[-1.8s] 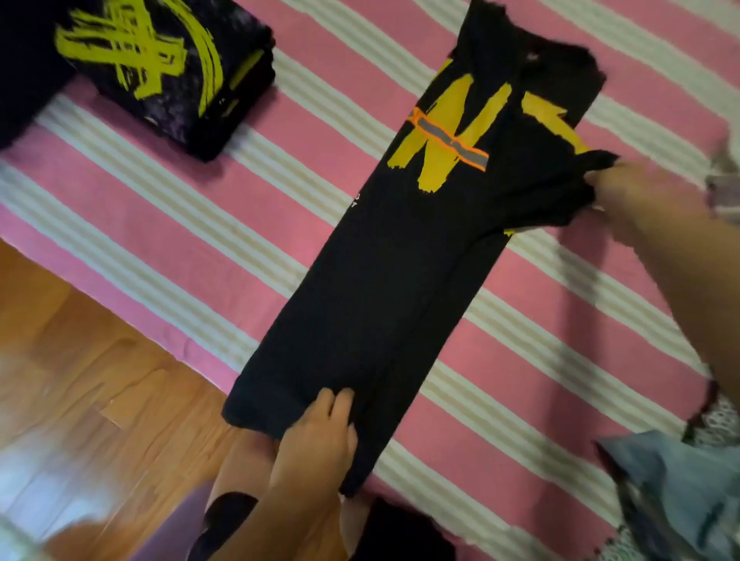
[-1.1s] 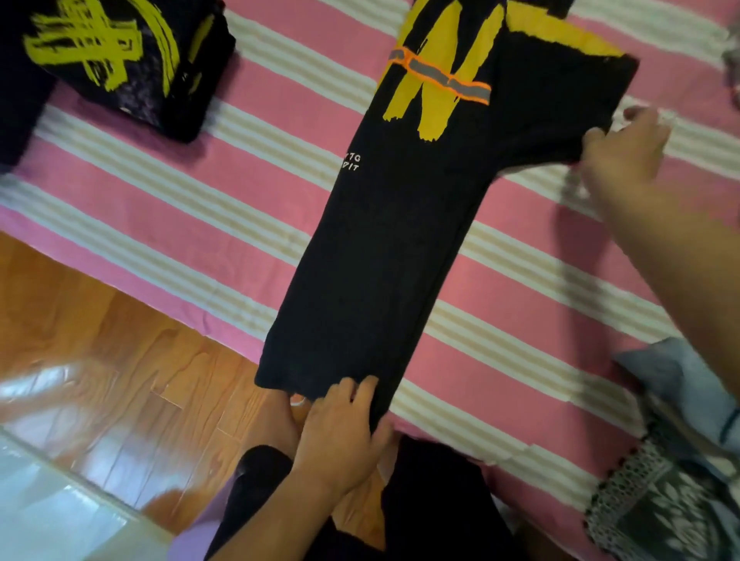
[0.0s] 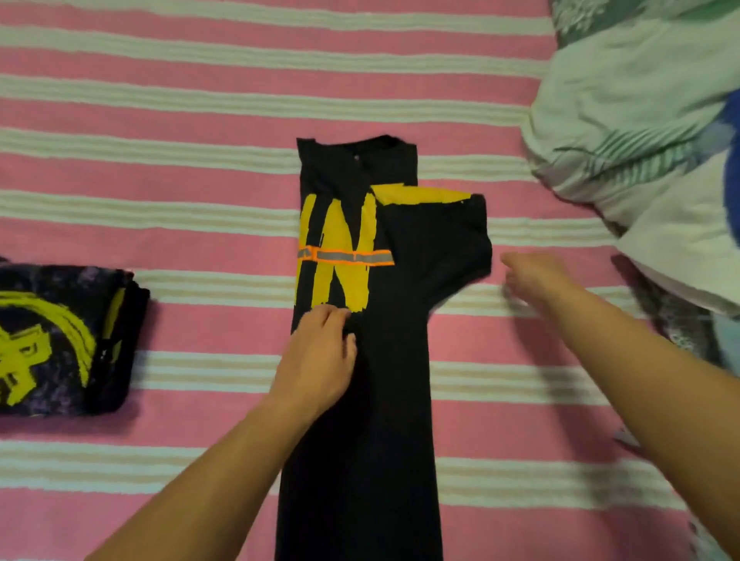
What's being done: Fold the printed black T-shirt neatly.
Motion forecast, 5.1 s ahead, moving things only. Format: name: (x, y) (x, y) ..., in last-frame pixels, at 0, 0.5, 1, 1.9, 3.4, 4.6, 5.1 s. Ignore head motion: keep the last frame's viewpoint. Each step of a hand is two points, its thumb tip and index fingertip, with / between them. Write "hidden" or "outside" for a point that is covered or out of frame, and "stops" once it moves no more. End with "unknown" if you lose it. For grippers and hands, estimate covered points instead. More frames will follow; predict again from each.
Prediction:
black T-shirt with yellow and white print: (364, 341) (368, 303) (372, 288) (372, 299) (363, 292) (362, 290) (352, 295)
left hand: (350, 332)/(347, 309) (343, 157)/(346, 151) (378, 191)/(374, 180) (396, 201)/(393, 167) (313, 152)/(310, 128) (338, 168)/(331, 138) (280, 172)/(279, 157)
right hand: (497, 253)/(502, 267) (478, 187)/(476, 186) (495, 219)/(491, 222) (478, 251)/(479, 246) (408, 186)/(409, 187) (384, 169)/(409, 136) (410, 190)/(420, 172)

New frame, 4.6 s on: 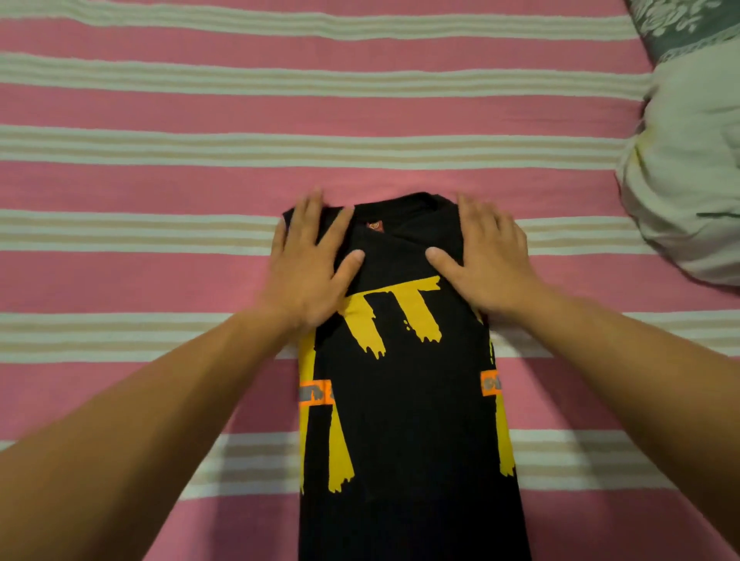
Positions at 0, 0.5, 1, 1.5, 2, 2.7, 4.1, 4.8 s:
black T-shirt with yellow and white print: (407, 445) outside outside outside outside outside outside outside
left hand: (358, 249)/(346, 202) (271, 313)/(267, 290) outside (310, 505)/(308, 478) (420, 496)/(403, 418) outside outside (301, 480)/(293, 496)
right hand: (429, 246)/(460, 193) (510, 329)/(545, 312) outside/(542, 526) (556, 492)/(573, 509) (435, 487)/(441, 409) outside outside (495, 448)/(500, 421)

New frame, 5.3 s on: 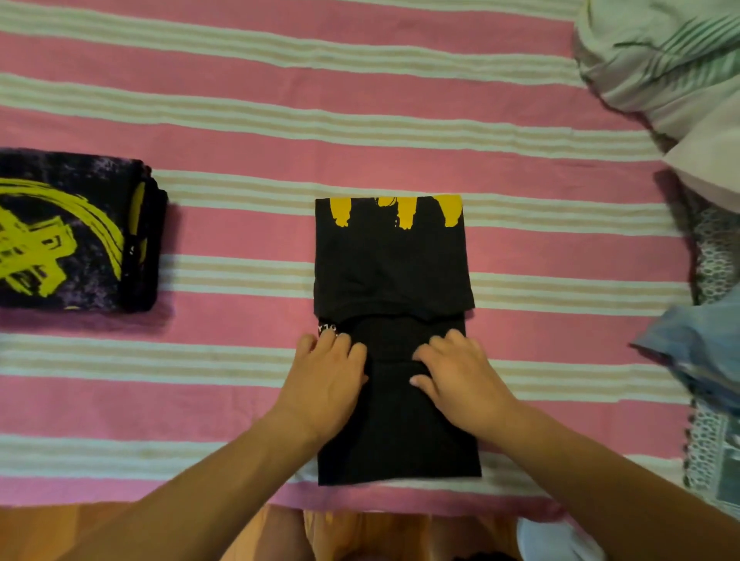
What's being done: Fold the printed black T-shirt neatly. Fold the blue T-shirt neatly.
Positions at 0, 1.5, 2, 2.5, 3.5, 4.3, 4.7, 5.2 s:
black T-shirt with yellow and white print: (394, 335) (389, 371) (385, 362) (391, 361) outside (20, 224) stops
left hand: (358, 382)/(351, 369) (324, 330)/(317, 308) (378, 343)/(366, 299) (341, 348)/(314, 310) outside (88, 301)/(128, 263) outside outside
right hand: (409, 379)/(412, 358) (446, 315)/(442, 293) (395, 334)/(409, 293) (438, 333)/(448, 335) (41, 192)/(57, 139) (222, 322)/(245, 269) outside outside

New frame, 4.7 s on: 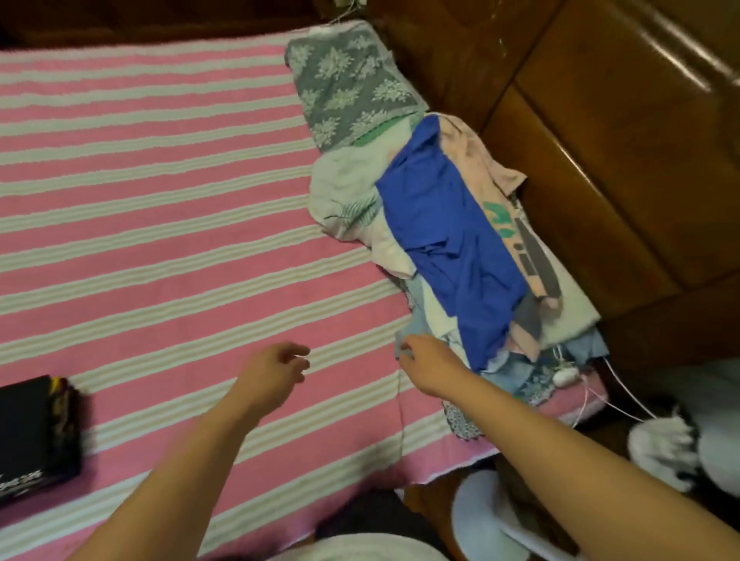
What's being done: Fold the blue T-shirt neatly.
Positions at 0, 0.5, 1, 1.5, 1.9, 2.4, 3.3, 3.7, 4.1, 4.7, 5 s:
blue T-shirt with yellow lettering: (451, 237) (437, 231) (361, 280) (236, 352) (224, 354) (229, 394) (233, 287) outside (221, 292) (252, 355) (251, 352)
left hand: (299, 359)/(310, 351) (359, 360)/(367, 354) (373, 386)/(359, 329) outside unknown
right hand: (407, 353)/(401, 345) (477, 327)/(472, 321) (392, 188)/(385, 171) (136, 215)/(95, 187) unknown

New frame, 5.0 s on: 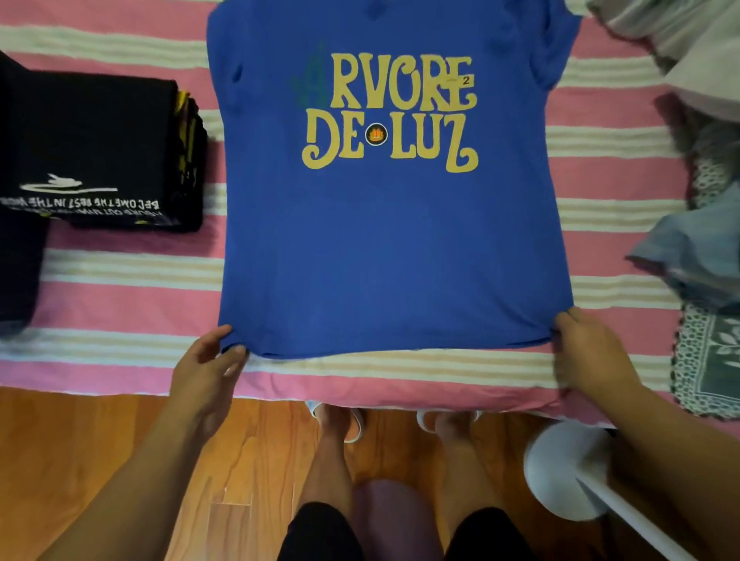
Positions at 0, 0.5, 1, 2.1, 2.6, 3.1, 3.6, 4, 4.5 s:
blue T-shirt with yellow lettering: (391, 179) (391, 178) (396, 175) (432, 126) hidden (393, 22) (383, 166) (382, 202) (369, 182)
left hand: (243, 351)/(235, 331) (239, 334)/(219, 327) (213, 346)/(207, 328) (19, 103)/(18, 76) unknown
right hand: (577, 355)/(565, 344) (612, 313)/(606, 295) (663, 316)/(661, 301) outside unknown

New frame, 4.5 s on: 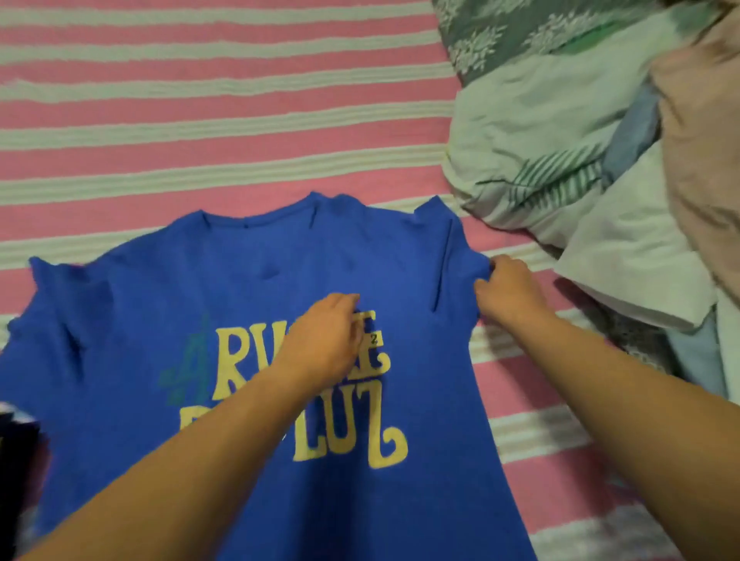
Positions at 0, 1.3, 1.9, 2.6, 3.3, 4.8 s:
blue T-shirt with yellow lettering: (272, 428) (283, 400) (281, 480) (193, 518) (218, 482) (215, 397)
left hand: (358, 316)/(355, 295) (327, 284)/(346, 290) (318, 262)/(331, 231) (182, 298)/(203, 248) outside (136, 284)/(130, 294)
right hand: (483, 281)/(492, 272) (462, 330)/(459, 332) outside outside outside (282, 228)/(273, 218)

